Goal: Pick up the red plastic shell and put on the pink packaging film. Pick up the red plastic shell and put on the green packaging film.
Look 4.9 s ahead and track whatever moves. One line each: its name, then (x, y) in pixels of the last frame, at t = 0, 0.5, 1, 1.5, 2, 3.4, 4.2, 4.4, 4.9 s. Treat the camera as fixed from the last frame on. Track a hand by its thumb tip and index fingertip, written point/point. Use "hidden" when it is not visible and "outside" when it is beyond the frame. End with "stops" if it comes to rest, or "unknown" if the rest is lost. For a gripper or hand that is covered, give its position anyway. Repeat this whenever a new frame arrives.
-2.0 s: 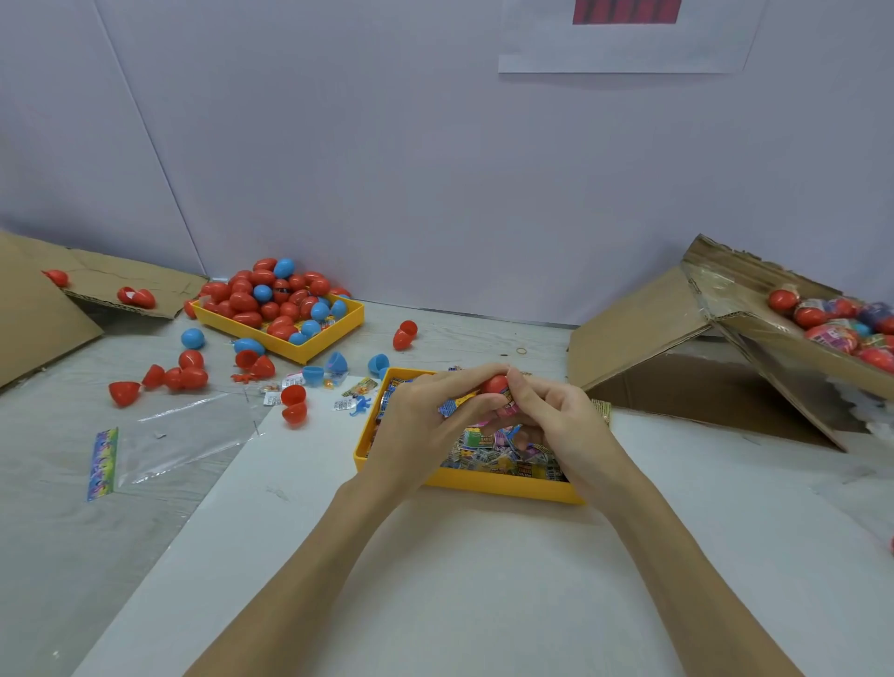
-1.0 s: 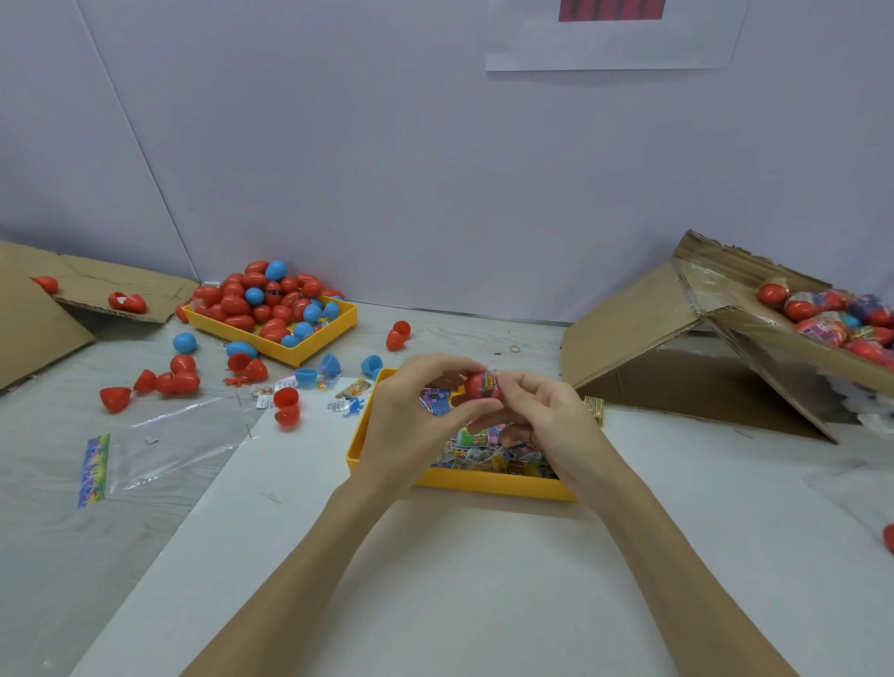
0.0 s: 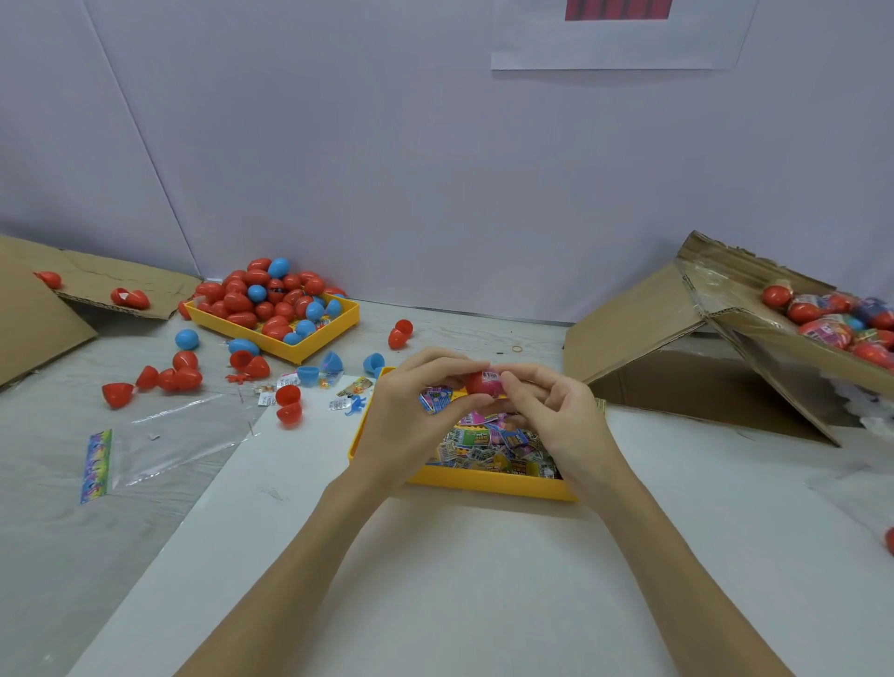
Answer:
red plastic egg shell: (483, 384) (490, 377) (482, 376) (855, 281) hidden hidden hidden hidden hidden
pink packaging film: (490, 382) (494, 376) (485, 376) (857, 281) hidden hidden hidden hidden hidden
red plastic egg shell: hidden hidden hidden hidden hidden (467, 377) (471, 391) (464, 388) (448, 378)
left hand: (486, 396)/(484, 358) (488, 391)/(487, 352) (497, 400)/(479, 341) (449, 369)/(449, 375) (357, 317)/(355, 310) (480, 386)/(456, 381) (466, 370)/(470, 392) (474, 390)/(465, 382) (464, 380)/(463, 371)
right hand: (501, 376)/(489, 368) (511, 367)/(497, 359) (500, 369)/(485, 363) (587, 310)/(548, 312) (496, 384)/(480, 409) (480, 402)/(480, 344) (460, 403)/(478, 391) (471, 412)/(470, 370) (466, 405)/(470, 396)

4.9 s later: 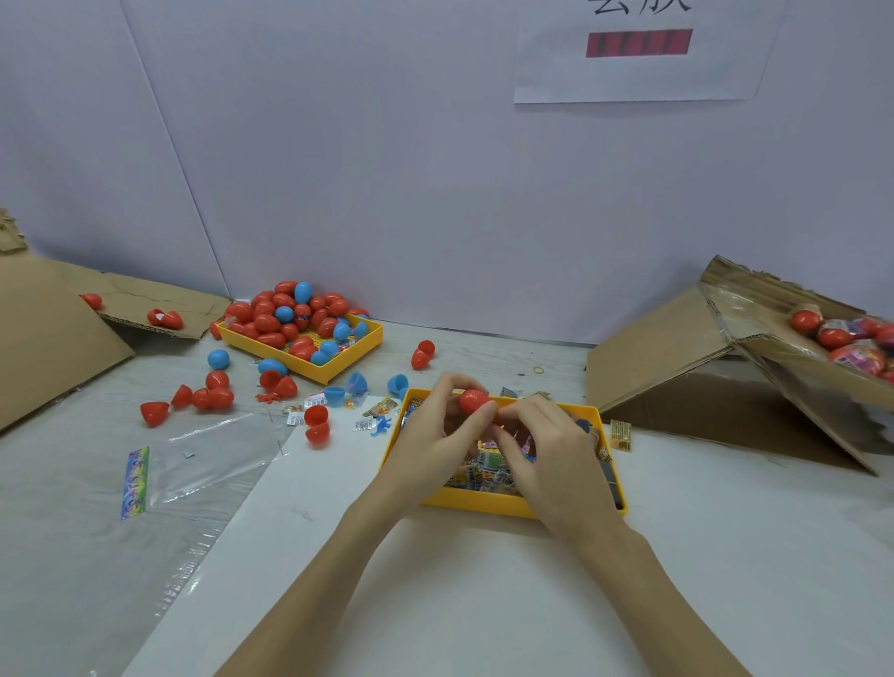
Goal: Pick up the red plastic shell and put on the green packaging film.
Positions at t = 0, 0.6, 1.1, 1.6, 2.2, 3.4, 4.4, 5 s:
red plastic egg shell: (475, 402) (451, 402) (450, 404) (475, 408) (468, 426) (454, 433) (487, 421) (494, 410)
green packaging film: hidden hidden (497, 444) (507, 417) (502, 416) (516, 417) (512, 420) (519, 412)
left hand: (492, 404)/(490, 395) (469, 399)/(467, 386) (464, 393)/(463, 383) (475, 399)/(482, 391) (469, 402)/(494, 401) (474, 408)/(476, 384) (480, 386)/(488, 397) (494, 411)/(495, 388)
right hand: (492, 429)/(497, 420) (487, 439)/(501, 439) (499, 433)/(504, 441) (518, 411)/(514, 438) (510, 412)/(506, 434) (520, 410)/(520, 408) (511, 406)/(503, 421) (520, 410)/(514, 409)

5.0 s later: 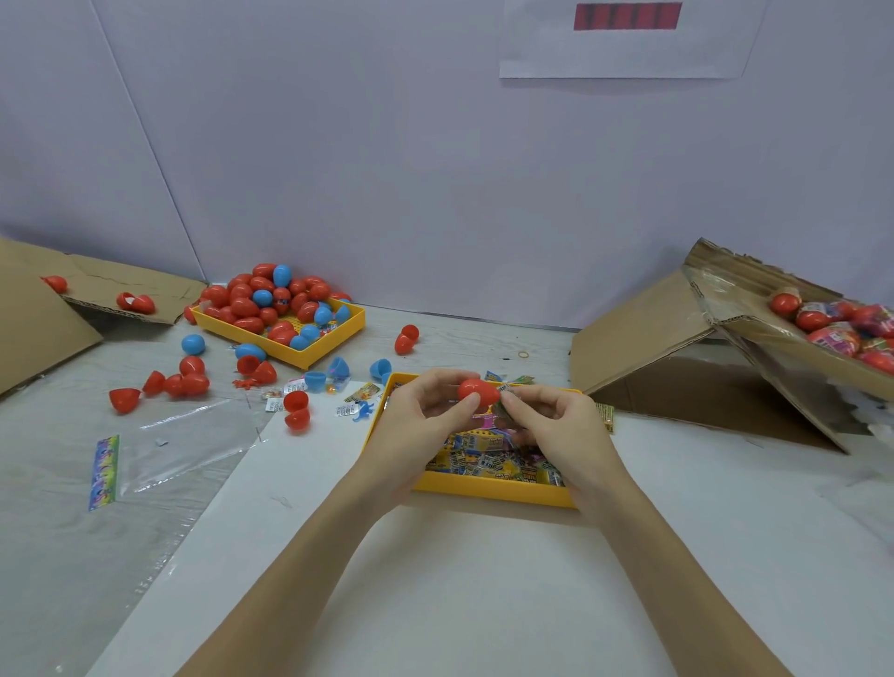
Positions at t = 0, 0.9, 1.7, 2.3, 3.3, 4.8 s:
red plastic egg shell: (478, 394) (472, 397) (471, 390) (485, 397) (481, 393) (489, 410)
green packaging film: (503, 395) (490, 392) (489, 390) (496, 415) (499, 384) (522, 385)
left hand: (477, 395)/(478, 372) (480, 389)/(481, 387) (482, 397)/(486, 362) (487, 399)/(483, 375) (481, 399)/(474, 390) (489, 405)/(497, 390)
right hand: (504, 393)/(498, 392) (501, 391)/(495, 379) (496, 395)/(489, 377) (500, 397)/(482, 384) (499, 397)/(487, 394) (525, 394)/(522, 376)

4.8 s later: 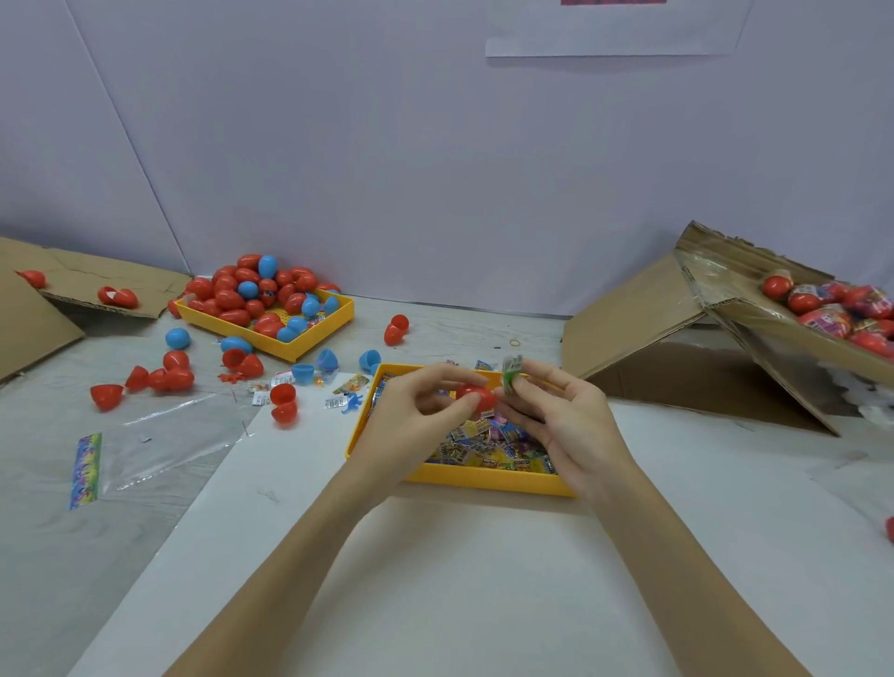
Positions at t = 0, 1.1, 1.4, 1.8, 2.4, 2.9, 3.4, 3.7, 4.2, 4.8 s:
red plastic egg shell: (478, 399) (466, 379) (466, 381) (463, 379) (476, 376) (480, 377) (485, 377) (484, 387) (478, 386) (470, 386)
green packaging film: (511, 373) (484, 375) (480, 375) (481, 376) (487, 386) (493, 387) (496, 387) (494, 392) (482, 385) (476, 385)
left hand: (478, 394)/(486, 379) (463, 376)/(472, 359) (467, 380)/(475, 358) (469, 377)/(466, 355) (477, 394)/(475, 352) (481, 395)/(478, 343) (477, 392)/(480, 347) (477, 396)/(482, 354) (484, 398)/(484, 358) (481, 399)/(476, 365)
right hand: (514, 382)/(511, 364) (495, 368)/(484, 366) (490, 378)/(484, 356) (487, 382)/(485, 368) (493, 368)/(473, 380) (495, 367)/(469, 378) (498, 363)/(470, 384) (497, 366)/(469, 385) (498, 367)/(465, 392) (485, 367)/(465, 364)

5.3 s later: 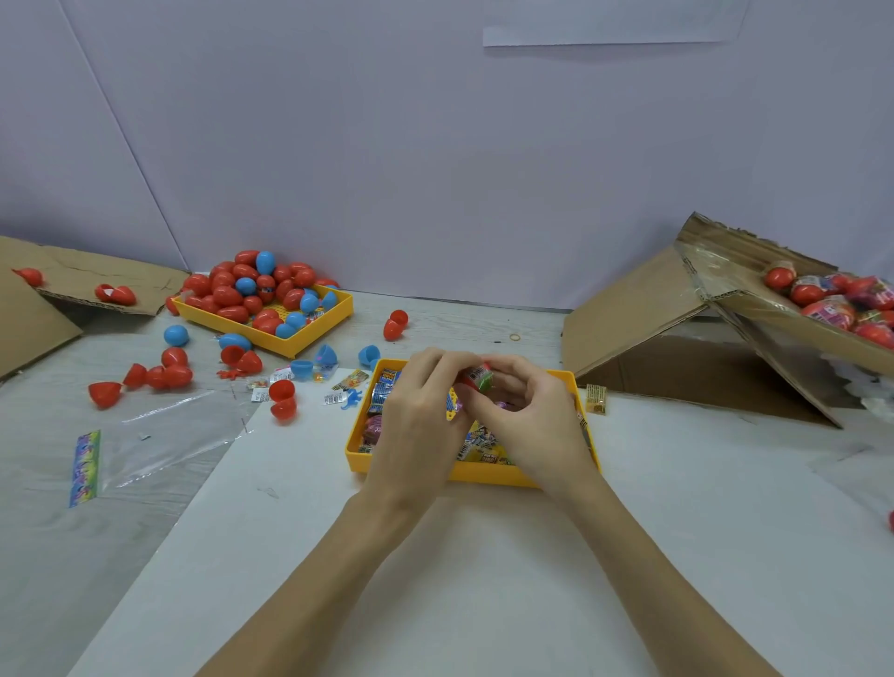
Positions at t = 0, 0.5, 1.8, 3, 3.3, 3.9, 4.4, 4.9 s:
red plastic egg shell: (474, 378) (485, 374) (474, 365) (472, 364) (463, 367) (467, 369) (465, 362) (456, 362)
green packaging film: (482, 377) (488, 364) (487, 362) (490, 361) (483, 362) (488, 368) (487, 361) (502, 374)
left hand: (463, 403)/(471, 360) (475, 381)/(476, 350) (472, 375)/(473, 344) (469, 373)/(474, 335) (478, 379)/(472, 346) (469, 382)/(468, 338) (469, 378)/(471, 338) (449, 354)/(460, 325)
right hand: (456, 387)/(468, 360) (490, 367)/(474, 346) (488, 371)/(486, 356) (500, 368)/(494, 351) (491, 370)/(487, 352) (487, 374)/(486, 363) (483, 366)/(483, 349) (499, 379)/(502, 338)

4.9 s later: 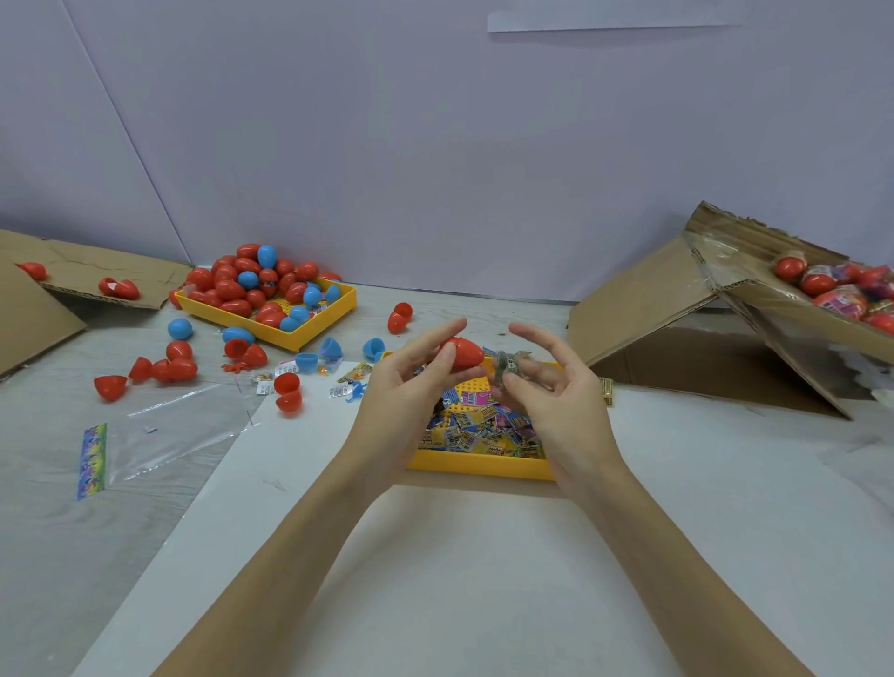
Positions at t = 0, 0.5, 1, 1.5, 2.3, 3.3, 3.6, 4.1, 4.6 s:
red plastic egg shell: (462, 353) (478, 359) (476, 360) (479, 361) (486, 373) (462, 366) (469, 375) (475, 374) (478, 364)
green packaging film: (508, 366) hidden hidden hidden (535, 381) (472, 433) stops
left hand: (456, 345)/(466, 316) (472, 361)/(474, 335) (470, 358)/(471, 340) (480, 365)/(475, 345) (476, 378)/(483, 352) (481, 385)/(472, 339) (479, 390)/(475, 346) (487, 387)/(477, 342) (481, 380)/(481, 330)
right hand: (505, 371)/(508, 330) (495, 360)/(492, 351) (497, 359)/(491, 356) (499, 358)/(493, 358) (496, 370)/(498, 368) (497, 367)/(480, 357) (467, 394)/(473, 348) (475, 387)/(479, 348) (483, 369)/(482, 342)

